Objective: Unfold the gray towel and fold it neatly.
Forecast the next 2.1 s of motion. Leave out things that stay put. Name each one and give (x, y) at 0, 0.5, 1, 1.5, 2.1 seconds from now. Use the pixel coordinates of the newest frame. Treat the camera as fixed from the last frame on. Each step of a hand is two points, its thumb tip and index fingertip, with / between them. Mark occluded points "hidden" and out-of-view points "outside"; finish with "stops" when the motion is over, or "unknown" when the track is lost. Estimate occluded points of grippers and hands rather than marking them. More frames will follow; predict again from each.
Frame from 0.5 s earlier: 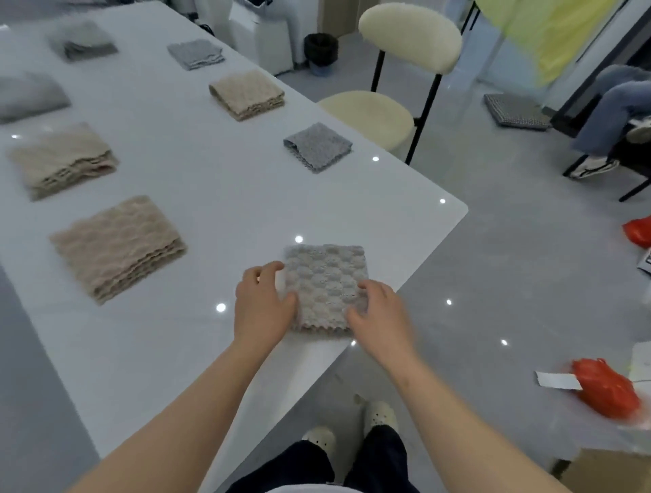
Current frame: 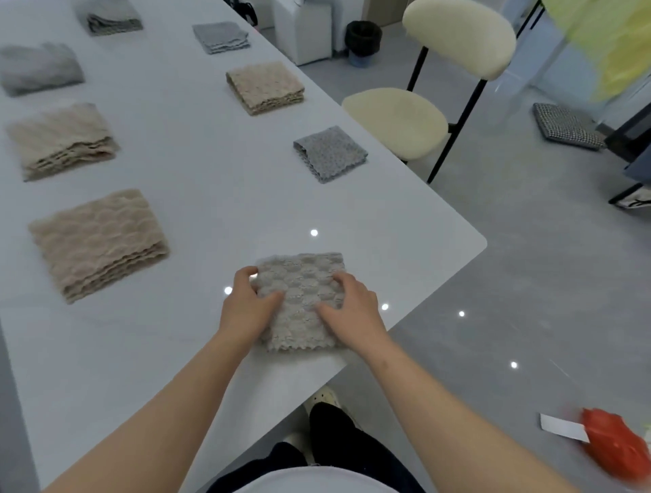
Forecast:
light gray textured towel: (301, 301) (298, 278) (287, 269) (268, 249) (269, 249)
left hand: (282, 285)/(261, 264) (274, 269)/(273, 255) (257, 268)/(253, 249) (254, 259)/(225, 241) (255, 256)/(223, 235)
right hand: (317, 298)/(331, 268) (317, 274)/(316, 247) (311, 268)/(307, 239) (309, 235)/(288, 216) (307, 241)/(293, 226)

